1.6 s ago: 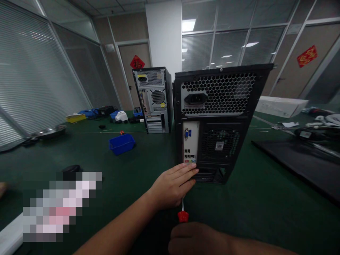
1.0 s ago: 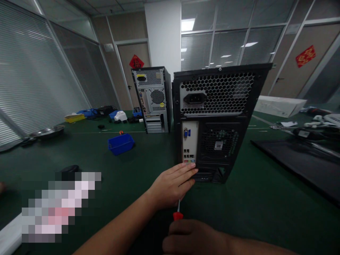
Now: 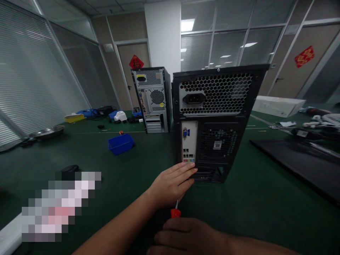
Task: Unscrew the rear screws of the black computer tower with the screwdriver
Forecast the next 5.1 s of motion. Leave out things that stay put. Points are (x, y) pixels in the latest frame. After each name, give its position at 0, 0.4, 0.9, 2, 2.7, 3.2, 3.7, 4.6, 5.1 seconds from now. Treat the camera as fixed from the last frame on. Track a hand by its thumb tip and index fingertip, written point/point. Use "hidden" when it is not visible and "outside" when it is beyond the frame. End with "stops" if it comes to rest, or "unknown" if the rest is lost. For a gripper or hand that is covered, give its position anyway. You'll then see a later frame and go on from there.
red-handled screwdriver: (175, 213) (179, 213) (178, 213) (182, 215) (182, 215) (178, 213) (181, 214) (179, 214) (182, 214)

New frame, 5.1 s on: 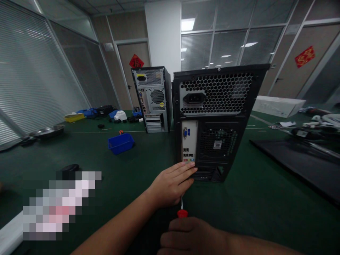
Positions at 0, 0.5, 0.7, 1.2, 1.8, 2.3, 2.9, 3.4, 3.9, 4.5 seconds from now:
red-handled screwdriver: (182, 213) (178, 212) (176, 213) (182, 214) (177, 213) (181, 213) (178, 213) (175, 211) (176, 211) (182, 213)
right hand: outside outside outside outside outside outside outside outside/(163, 254) outside/(164, 253) outside

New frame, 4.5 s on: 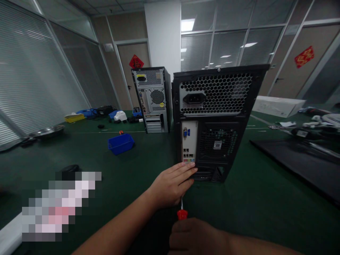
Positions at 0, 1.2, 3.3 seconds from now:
right hand: outside outside outside/(156, 252)

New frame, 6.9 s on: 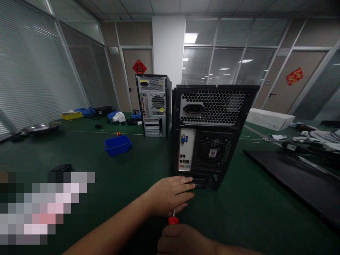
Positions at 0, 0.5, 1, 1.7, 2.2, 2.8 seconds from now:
left hand: (187, 206)/(194, 198) (184, 200)/(190, 195) (178, 196)/(190, 190) stops

